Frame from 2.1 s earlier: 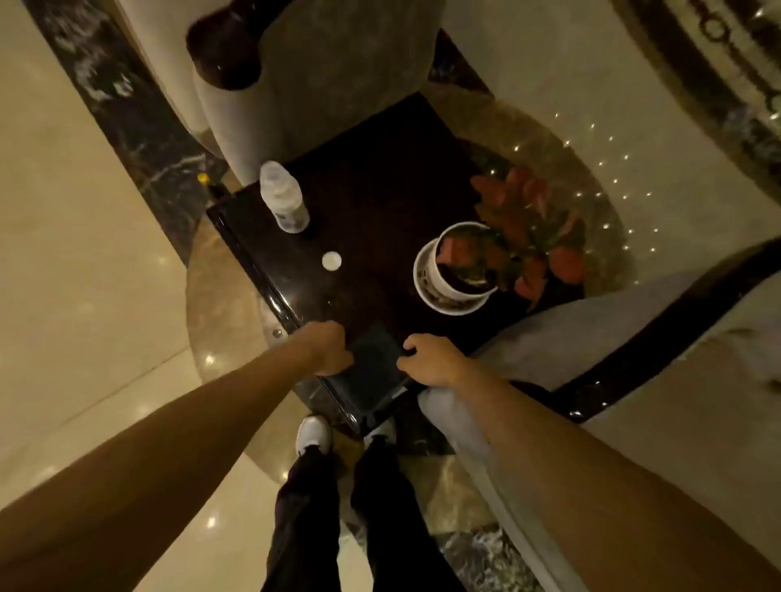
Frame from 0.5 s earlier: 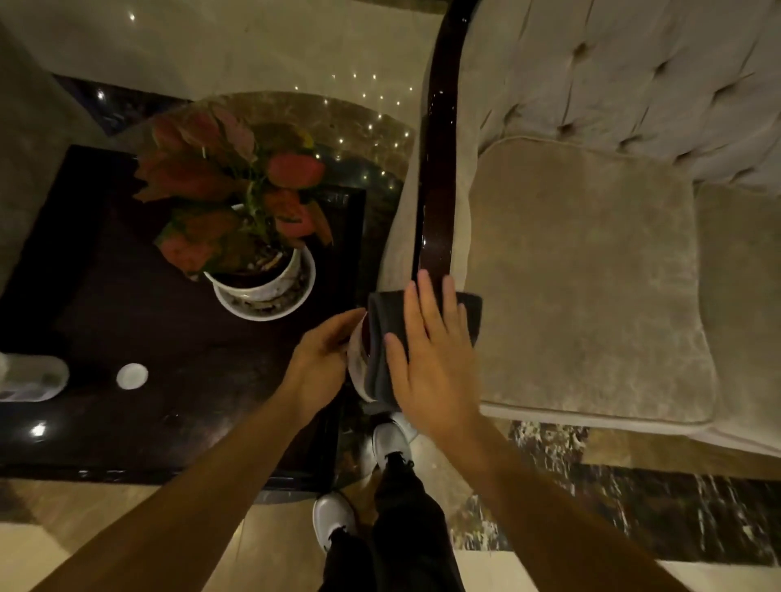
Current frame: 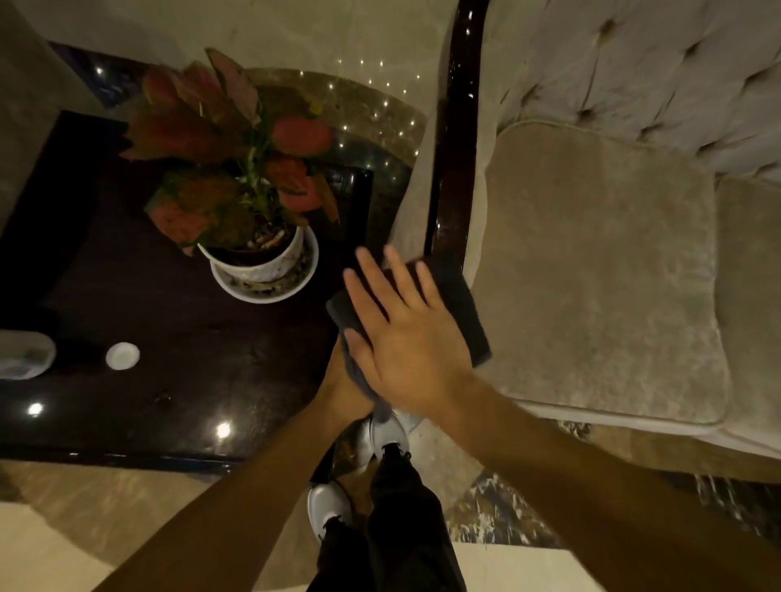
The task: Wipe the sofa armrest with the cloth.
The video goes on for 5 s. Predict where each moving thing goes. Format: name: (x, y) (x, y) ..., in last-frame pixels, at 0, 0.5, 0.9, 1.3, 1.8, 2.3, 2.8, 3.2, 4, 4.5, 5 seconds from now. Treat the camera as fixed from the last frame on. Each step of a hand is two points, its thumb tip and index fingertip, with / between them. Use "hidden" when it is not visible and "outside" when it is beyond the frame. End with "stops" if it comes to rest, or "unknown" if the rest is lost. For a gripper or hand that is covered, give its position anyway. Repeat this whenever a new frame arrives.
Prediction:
dark gray cloth: (411, 327) (413, 321) (411, 315) (404, 363) (457, 164) outside outside outside outside outside outside
right hand: (353, 322)/(357, 268) (367, 313)/(360, 269) (354, 300)/(343, 266) (391, 369)/(370, 321) (434, 137)/(428, 143) outside outside outside outside outside outside

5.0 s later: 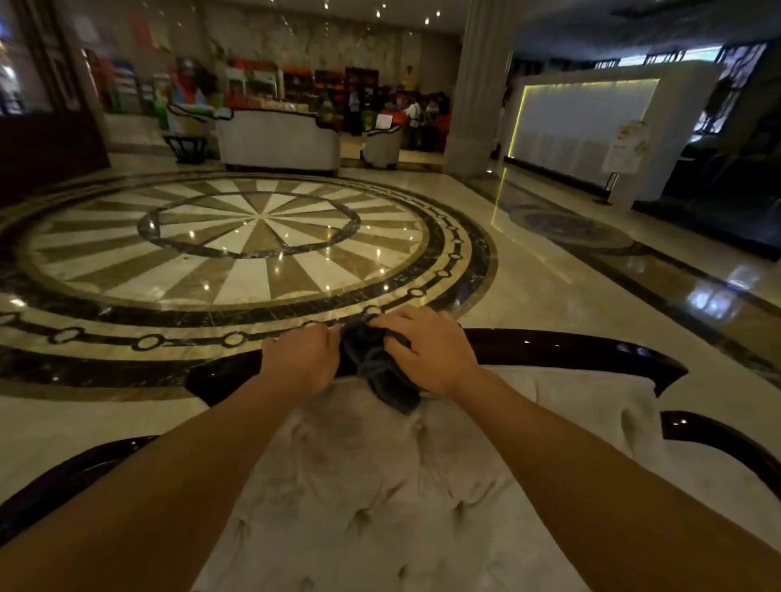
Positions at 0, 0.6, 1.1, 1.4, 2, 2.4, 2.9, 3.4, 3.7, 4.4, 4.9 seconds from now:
dark gray cloth: (378, 360) (498, 355) (635, 371) (672, 401) (674, 435) outside outside outside outside outside outside
left hand: (337, 328)/(333, 345) (477, 309)/(458, 331) (649, 317)/(617, 331) (702, 346)/(681, 345) (683, 365)/(667, 362) (740, 450)/(712, 440) outside outside outside outside outside
right hand: (384, 335)/(370, 312) (494, 340)/(494, 318) (636, 357)/(630, 343) (677, 377)/(663, 369) (653, 418)/(638, 416) outside outside outside outside outside outside

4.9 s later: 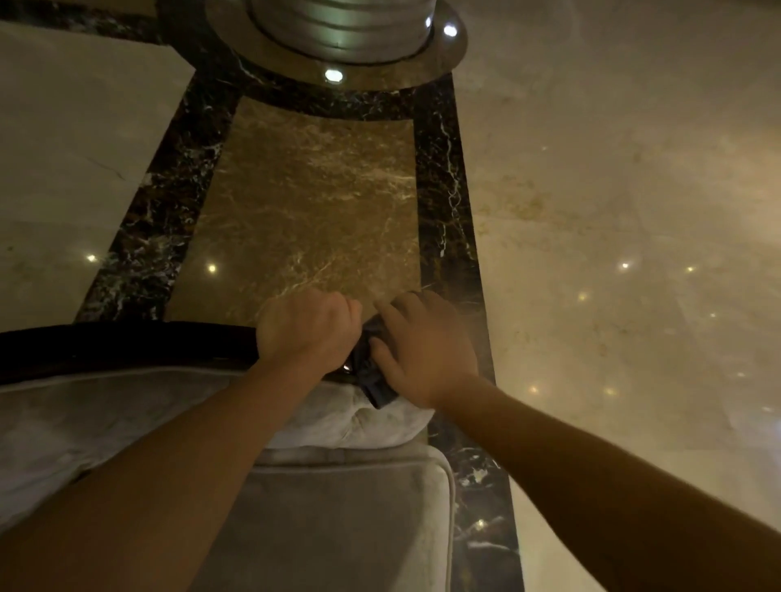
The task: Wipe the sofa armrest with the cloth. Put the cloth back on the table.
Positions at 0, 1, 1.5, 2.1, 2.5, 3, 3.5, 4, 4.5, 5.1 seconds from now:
dark gray cloth: (384, 360) (412, 351) (307, 434) hidden hidden hidden hidden hidden hidden hidden
left hand: (337, 311)/(334, 311) (341, 293)/(326, 337) (312, 378)/(292, 364) unknown
right hand: (374, 337)/(384, 306) (452, 340)/(458, 346) (315, 363)/(290, 383) unknown

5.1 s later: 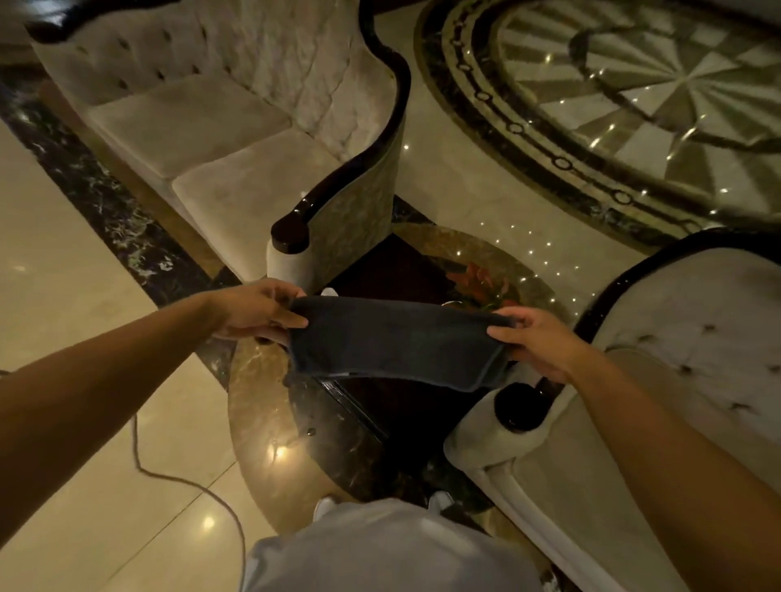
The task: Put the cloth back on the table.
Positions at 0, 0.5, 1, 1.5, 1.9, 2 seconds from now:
dark gray cloth: (397, 342) (405, 346) (439, 370) (427, 411) (416, 405) (414, 407)
left hand: (304, 324)/(317, 317) (407, 311)/(399, 307) (404, 359)/(423, 318) (398, 407)/(406, 409) (390, 391)/(389, 382) (379, 407)/(380, 400)
right hand: (487, 334)/(481, 324) (446, 323)/(439, 323) (448, 368)/(443, 359) (447, 422)/(440, 416) (443, 413)/(450, 404) (424, 425)/(430, 415)

